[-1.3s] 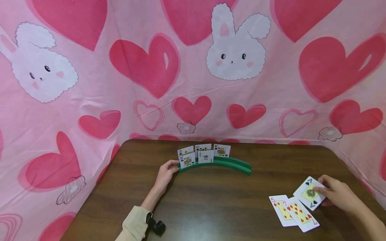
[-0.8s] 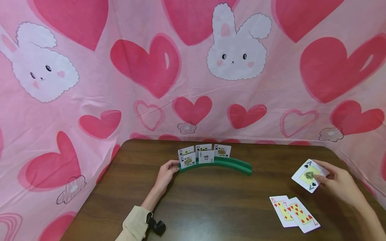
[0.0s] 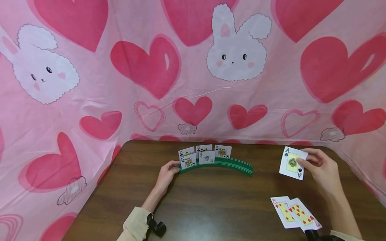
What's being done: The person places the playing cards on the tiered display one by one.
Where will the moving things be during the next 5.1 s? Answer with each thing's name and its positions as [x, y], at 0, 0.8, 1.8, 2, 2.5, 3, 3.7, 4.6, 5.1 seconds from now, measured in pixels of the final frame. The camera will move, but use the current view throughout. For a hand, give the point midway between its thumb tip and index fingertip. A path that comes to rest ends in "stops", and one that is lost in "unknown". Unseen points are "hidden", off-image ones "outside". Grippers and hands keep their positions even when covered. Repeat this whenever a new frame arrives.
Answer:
ace of spades card: [293, 163] [259, 143] [226, 159] stops
seven of hearts card: [303, 216] [303, 216] [303, 216] [303, 216] [304, 214] [299, 205] [293, 181] [282, 163] [277, 158]
right hand: [302, 155] [269, 138] [233, 156] [241, 156] [286, 202] [290, 200] [296, 174] [291, 156] [285, 149]

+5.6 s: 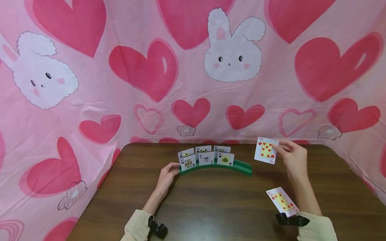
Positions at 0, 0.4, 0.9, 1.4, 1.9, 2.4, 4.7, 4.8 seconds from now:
seven of hearts card: [267, 150] [253, 152] [245, 154] [243, 155] stops
five of diamonds card: [283, 202] [283, 202] [283, 202] [283, 202] [283, 202] [283, 202] [286, 184] [285, 183]
right hand: [274, 144] [260, 147] [251, 150] [250, 151] [248, 153] [265, 161] [289, 179] unknown

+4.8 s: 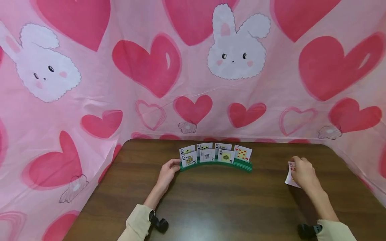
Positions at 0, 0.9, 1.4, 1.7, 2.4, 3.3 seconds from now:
five of diamonds card: [289, 180] [279, 160] [273, 157] [266, 158] [254, 159] [248, 160]

